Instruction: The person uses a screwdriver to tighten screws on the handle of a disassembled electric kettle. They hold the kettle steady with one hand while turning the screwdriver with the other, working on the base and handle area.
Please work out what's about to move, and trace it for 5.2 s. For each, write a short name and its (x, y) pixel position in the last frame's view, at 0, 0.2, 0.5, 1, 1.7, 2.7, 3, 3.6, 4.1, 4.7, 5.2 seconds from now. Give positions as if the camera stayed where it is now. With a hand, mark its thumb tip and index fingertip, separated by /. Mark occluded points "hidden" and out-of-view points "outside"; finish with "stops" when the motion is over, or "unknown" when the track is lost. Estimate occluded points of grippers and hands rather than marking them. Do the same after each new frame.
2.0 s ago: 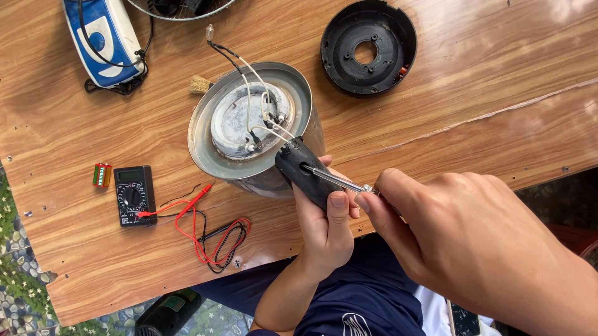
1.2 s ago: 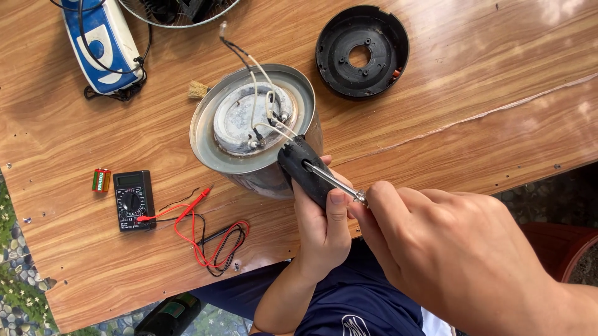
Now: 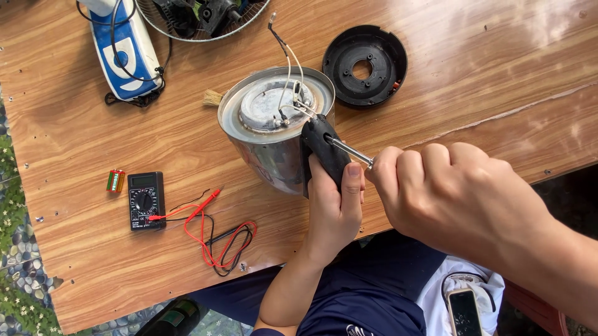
steel electric kettle with black handle: (282, 131) (282, 131) (288, 138) (274, 142) (280, 138) (282, 140) (287, 147) (283, 143) (281, 143) (281, 144) (283, 136)
clear-handled screwdriver: (369, 162) (368, 145) (366, 132) (371, 165) (358, 187) (371, 191) (373, 192) (361, 192) (355, 192) (359, 193) (371, 175)
left hand: (354, 165)/(346, 166) (353, 155)/(348, 160) (355, 150)/(350, 159) (342, 176)/(343, 176) (335, 187)/(331, 160) (351, 189)/(335, 159) (367, 193)/(352, 170) (356, 192)/(338, 163) (347, 195)/(333, 166) (350, 196)/(334, 164) (366, 176)/(345, 149)
right hand: (369, 168)/(415, 178) (394, 142)/(424, 172) (411, 123)/(434, 136) (367, 176)/(406, 197) (364, 204)/(402, 218) (365, 203)/(388, 209) (372, 196)/(415, 230) (366, 210)/(387, 210) (358, 210)/(383, 217) (359, 211)/(372, 200) (363, 188)/(401, 201)

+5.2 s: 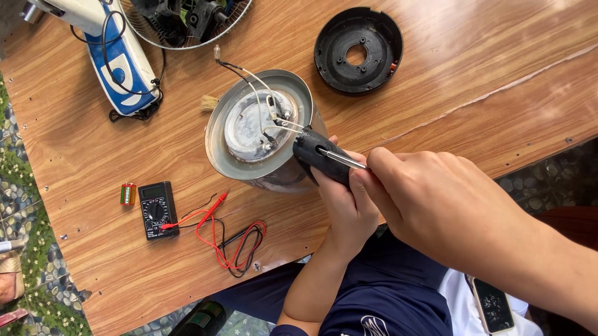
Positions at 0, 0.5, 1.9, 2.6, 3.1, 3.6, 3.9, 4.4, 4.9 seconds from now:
steel electric kettle with black handle: (271, 136) (272, 138) (267, 144) (267, 142) (272, 140) (269, 144) (271, 145) (290, 163) (270, 176)
clear-handled screwdriver: (365, 167) (358, 157) (351, 156) (355, 146) (362, 149) (385, 169) (382, 180) (403, 186) (337, 240)
left hand: (360, 169)/(337, 143) (361, 166)/(333, 140) (352, 164)/(340, 150) (355, 156)/(341, 142) (360, 161)/(345, 144) (358, 170)/(346, 148) (351, 170)/(348, 167) (351, 193)/(347, 184) (316, 217)/(307, 206)
right hand: (357, 182)/(399, 191) (363, 166)/(407, 191) (399, 151)/(405, 163) (393, 163)/(398, 168) (403, 164)/(409, 172) (374, 178)/(386, 153) (390, 190)/(374, 190) (421, 198)/(405, 167) (340, 255)/(346, 231)

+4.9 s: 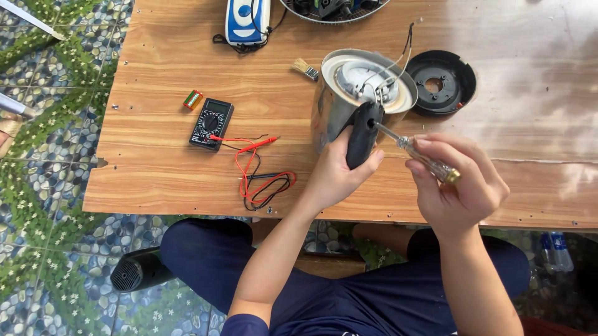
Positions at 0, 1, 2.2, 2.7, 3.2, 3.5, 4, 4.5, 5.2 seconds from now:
steel electric kettle with black handle: (362, 107) (362, 89) (365, 94) (363, 95) (363, 95) (361, 99) (358, 98) (359, 96) (355, 94)
clear-handled screwdriver: (414, 150) (407, 152) (413, 161) (413, 163) (419, 164) (428, 165) (426, 162) (419, 155) (393, 131)
left hand: (381, 153)/(371, 148) (392, 140)/(380, 134) (401, 145)/(387, 140) (399, 145)/(388, 141) (409, 143)/(394, 139) (415, 150)/(401, 144) (406, 149)/(392, 139) (403, 144)/(390, 140) (392, 143)/(381, 139)
right hand: (413, 160)/(422, 148) (395, 173)/(415, 158) (400, 182)/(423, 159) (398, 183)/(424, 161) (408, 179)/(434, 170) (426, 180)/(449, 176) (419, 174)/(441, 166) (409, 171)/(428, 154) (404, 169)/(402, 158)

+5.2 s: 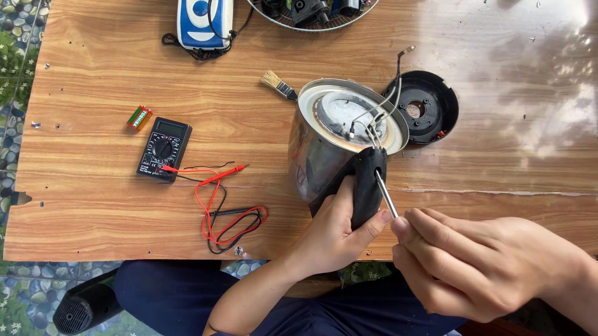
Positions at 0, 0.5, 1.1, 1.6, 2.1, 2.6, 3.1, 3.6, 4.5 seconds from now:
steel electric kettle with black handle: (344, 147) (347, 149) (344, 141) (346, 140) (349, 147) (350, 153) (344, 163) (350, 164) (349, 167)
clear-handled screwdriver: (394, 215) (422, 242) (412, 237) (404, 235) (422, 243) (431, 247) (445, 260) (449, 263) (451, 258)
left hand: (387, 213)/(373, 201) (391, 220)/(377, 203) (386, 212)/(371, 193) (386, 212)/(376, 187) (400, 216)/(386, 202) (392, 228)/(395, 214) (408, 234)/(405, 200) (413, 236)/(412, 209) (415, 241)/(411, 211)
right hand: (408, 268)/(405, 253) (407, 262)/(439, 252) (401, 254)/(431, 248) (394, 249)/(417, 249) (405, 264)/(439, 250) (427, 268)/(455, 259) (460, 287)/(464, 270) (447, 273)/(469, 265) (458, 271)/(467, 261)

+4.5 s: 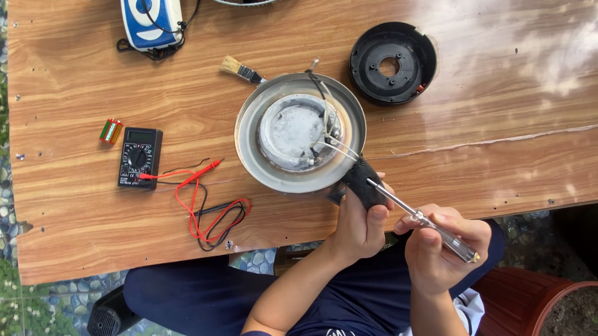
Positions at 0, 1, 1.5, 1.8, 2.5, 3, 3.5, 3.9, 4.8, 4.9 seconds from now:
steel electric kettle with black handle: (305, 143) (293, 147) (295, 147) (295, 146) (301, 152) (305, 144) (306, 141) (308, 141) (314, 151) (313, 151)
clear-handled screwdriver: (422, 220) (397, 217) (398, 218) (396, 219) (410, 225) (397, 222) (393, 224) (397, 219) (421, 229) (424, 228)
left hand: (380, 209)/(380, 177) (341, 210)/(371, 179) (342, 211)/(372, 179) (339, 213)/(370, 181) (366, 216)/(380, 195) (353, 210)/(372, 194) (341, 207)/(370, 193) (347, 207)/(374, 193) (385, 214)/(396, 198) (387, 216)/(400, 202)
right hand: (429, 233)/(441, 220) (399, 221)/(407, 200) (403, 229)/(403, 200) (397, 227)/(399, 198) (405, 235)/(421, 224) (407, 228)/(408, 200) (388, 226)/(403, 206) (393, 227)/(402, 200) (410, 238)/(447, 254) (413, 238)/(443, 253)

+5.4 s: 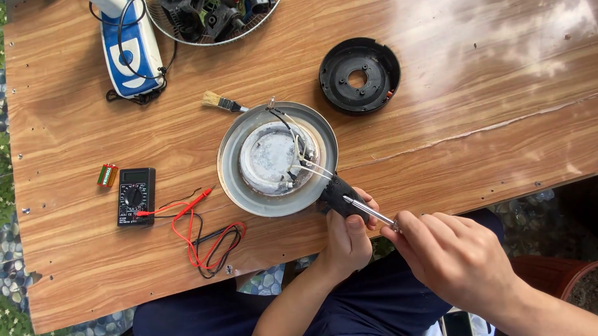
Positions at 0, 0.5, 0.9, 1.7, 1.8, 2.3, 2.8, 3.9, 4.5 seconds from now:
clear-handled screwdriver: (395, 226) (398, 228) (391, 226) (389, 223) (389, 222) (377, 226) (373, 225) (371, 212) (373, 225)
left hand: (356, 216)/(370, 201) (357, 217)/(371, 201) (349, 218)/(368, 204) (351, 220)/(372, 212) (349, 222)/(368, 205) (337, 223)/(363, 206) (328, 220)/(355, 204) (324, 221)/(352, 208) (325, 220)/(351, 208)
right hand: (388, 233)/(404, 224) (388, 236)/(402, 224) (383, 228)/(395, 206) (392, 217)/(391, 205) (391, 220)/(388, 202) (378, 220)/(379, 202) (368, 226)/(375, 203) (391, 217)/(380, 196) (366, 225)/(376, 205)

